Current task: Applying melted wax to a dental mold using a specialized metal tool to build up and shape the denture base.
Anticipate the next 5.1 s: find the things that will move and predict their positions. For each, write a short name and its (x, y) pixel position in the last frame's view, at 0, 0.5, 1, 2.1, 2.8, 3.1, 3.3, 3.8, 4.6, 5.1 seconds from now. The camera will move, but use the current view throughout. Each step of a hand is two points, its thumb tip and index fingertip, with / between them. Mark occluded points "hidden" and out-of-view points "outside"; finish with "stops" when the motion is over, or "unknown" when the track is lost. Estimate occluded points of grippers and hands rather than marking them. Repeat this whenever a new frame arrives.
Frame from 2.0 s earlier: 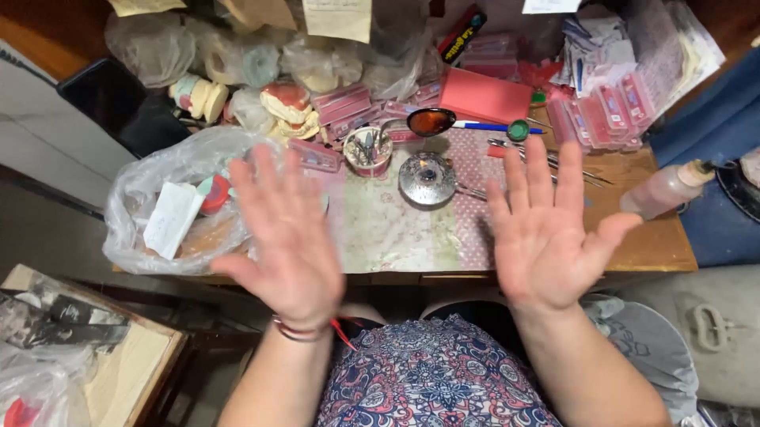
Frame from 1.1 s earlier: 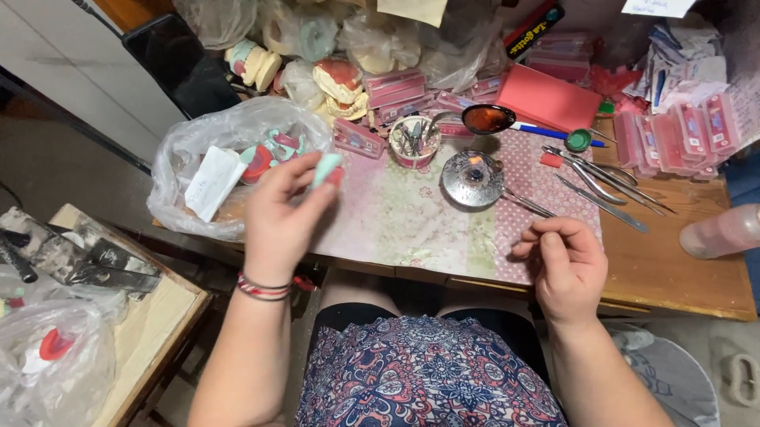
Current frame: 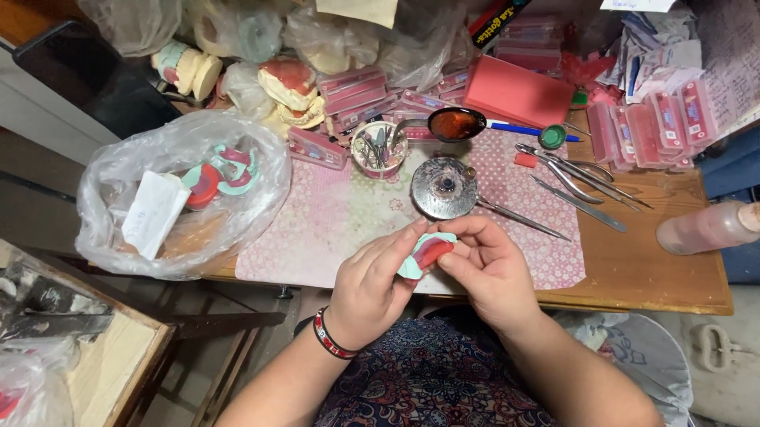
mint-green dental mold with red wax rim: (426, 253) (413, 255) (418, 253) (388, 201) (397, 203) (396, 201) (399, 201) (402, 200) (402, 202) (392, 203)
slim metal wax spatula: (517, 218) (517, 218) (517, 218) (523, 192) (508, 192) (509, 192) (512, 194) (515, 193) (522, 163) (519, 144)
left hand: (420, 265)/(416, 225) (413, 278)/(406, 208) (422, 274)/(418, 234) (383, 218)/(381, 184) (401, 217)/(399, 188) (403, 219)/(400, 186) (403, 217)/(400, 184) (404, 217)/(401, 185) (407, 219)/(404, 186) (397, 219)/(396, 186)
right hand: (442, 259)/(443, 226) (438, 275)/(430, 245) (462, 263)/(456, 222) (513, 188)/(502, 174) (527, 195)/(502, 183) (528, 196)/(503, 184) (530, 197)/(505, 185) (529, 198)/(505, 186) (553, 167)/(531, 156) (543, 146)/(528, 139)

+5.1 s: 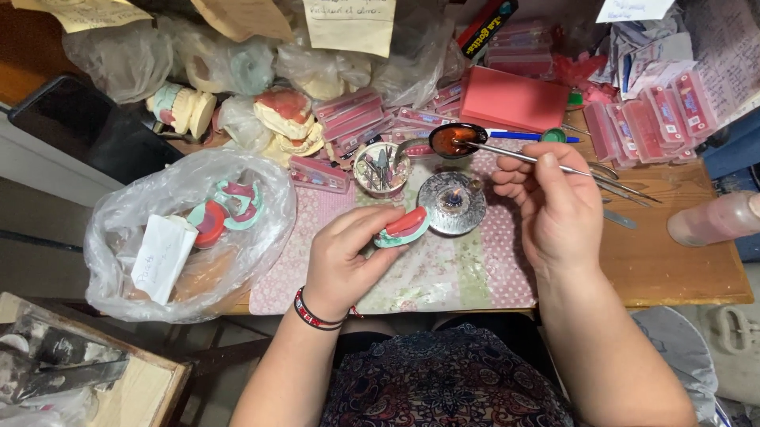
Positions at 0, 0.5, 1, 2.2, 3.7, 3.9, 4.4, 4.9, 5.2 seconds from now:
slim metal wax spatula: (522, 157) (480, 230) (485, 235) (484, 222) (530, 177) (497, 215) (488, 232) (548, 177) (529, 152)
left hand: (409, 243)/(405, 211) (409, 246)/(403, 215) (407, 250)/(402, 220) (403, 243)/(398, 216) (398, 240)/(392, 216) (399, 241)/(392, 216) (400, 242)/(398, 218) (396, 242)/(387, 214) (395, 242)/(381, 214)
right hand: (547, 156)/(530, 150) (509, 221)/(486, 222) (501, 231)/(481, 231) (512, 211)/(490, 213) (557, 168)/(533, 165) (517, 205)/(497, 206) (497, 228)/(480, 228) (570, 165)/(541, 166) (550, 145)/(533, 145)

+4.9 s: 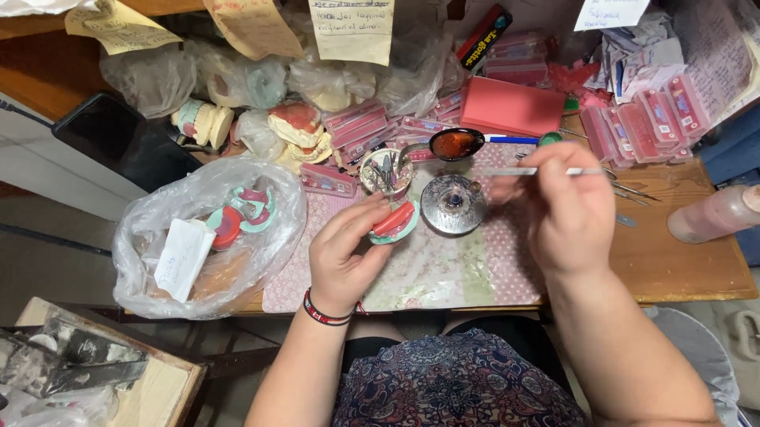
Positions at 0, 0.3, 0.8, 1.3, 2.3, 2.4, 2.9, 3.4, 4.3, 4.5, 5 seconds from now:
slim metal wax spatula: (537, 172) (522, 152) (476, 208) (467, 215) (540, 166) (539, 153) (510, 184) (462, 211) (482, 219) (471, 229) (483, 247)
right hand: (556, 159)/(531, 162) (541, 144)/(525, 145) (504, 197)/(481, 200) (486, 207)/(467, 209) (553, 155)/(538, 158) (556, 144)/(544, 143) (540, 174)/(521, 175) (486, 200)/(466, 203) (510, 207)/(485, 212) (493, 218)/(470, 223) (495, 247)/(477, 246)

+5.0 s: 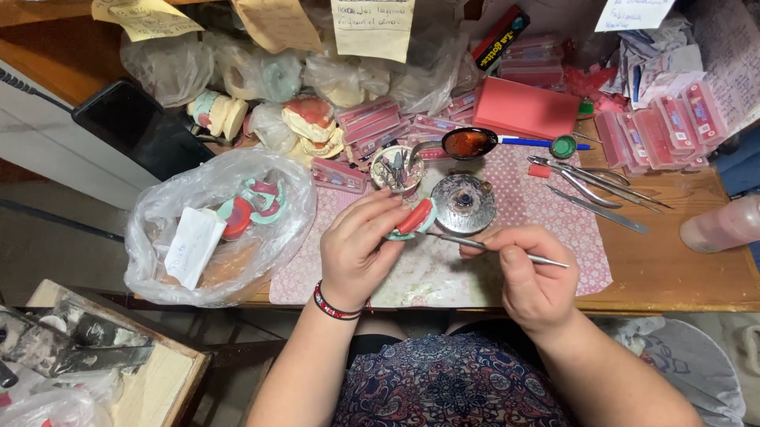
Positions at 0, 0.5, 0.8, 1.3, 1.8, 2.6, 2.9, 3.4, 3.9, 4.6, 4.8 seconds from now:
slim metal wax spatula: (493, 248) (489, 259) (489, 261) (511, 264) (544, 171) (490, 232) (491, 236) (493, 240) (492, 240) (526, 190) (526, 191)
left hand: (406, 229)/(410, 210) (408, 228)/(411, 210) (409, 227)/(414, 213) (409, 228)/(413, 211) (398, 223)/(398, 203) (407, 224)/(405, 210) (407, 224)/(407, 210) (408, 225)/(408, 211) (408, 226)/(410, 211) (405, 227)/(397, 209) (401, 229)/(393, 209)
right hand: (505, 248)/(487, 246) (492, 257)/(477, 257) (488, 261)/(476, 258) (514, 262)/(496, 258) (556, 171)/(546, 165) (512, 227)/(489, 226) (506, 233)/(485, 232) (507, 240)/(487, 240) (505, 239)/(486, 239) (547, 181)/(527, 181) (548, 181)/(529, 183)

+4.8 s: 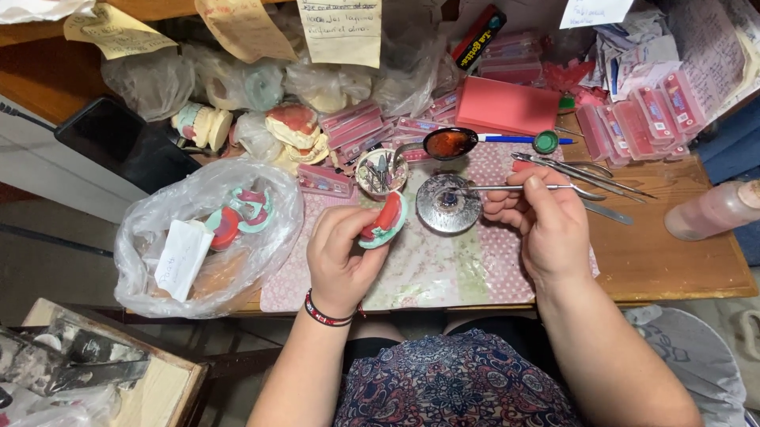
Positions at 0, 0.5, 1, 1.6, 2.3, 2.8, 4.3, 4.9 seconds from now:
mint-green dental mold with red wax rim: (385, 221) (389, 219) (389, 220) (389, 223) (385, 224) (385, 231) (389, 233) (392, 237)
slim metal wax spatula: (511, 187) (533, 169) (523, 169) (510, 196) (515, 162) (479, 210) (510, 179) (458, 237)
left hand: (387, 230)/(377, 212) (391, 229)/(385, 210) (395, 230)/(380, 204) (391, 231)/(376, 215) (399, 234)/(386, 213) (406, 238)/(393, 212) (411, 250)/(398, 217) (410, 256)/(401, 221)
right hand: (531, 176)/(513, 179) (549, 164)/(530, 159) (543, 170)/(530, 162) (534, 184)/(509, 187) (527, 157)/(513, 151) (506, 201)/(484, 200) (533, 172)/(509, 165) (469, 237)/(454, 236)

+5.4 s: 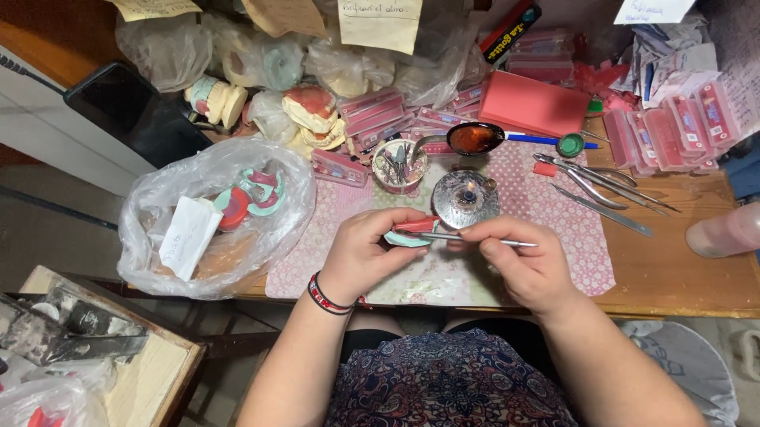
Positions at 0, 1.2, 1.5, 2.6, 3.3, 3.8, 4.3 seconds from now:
mint-green dental mold with red wax rim: (411, 232) (406, 232) (409, 235) (408, 235) (407, 232) (416, 253) (429, 261)
slim metal wax spatula: (469, 238) (497, 224) (475, 231) (484, 231) (494, 232) (491, 223) (470, 229)
left hand: (429, 253)/(423, 216) (424, 256)/(416, 218) (424, 257)/(420, 220) (422, 256)/(416, 220) (422, 254)/(416, 219) (421, 277)/(417, 243) (425, 295)/(427, 225)
right hand: (480, 243)/(465, 237) (523, 219)/(500, 218) (496, 227)/(476, 224) (510, 228)/(491, 225) (517, 230)/(496, 227) (462, 278)/(475, 231) (448, 271)/(461, 246)

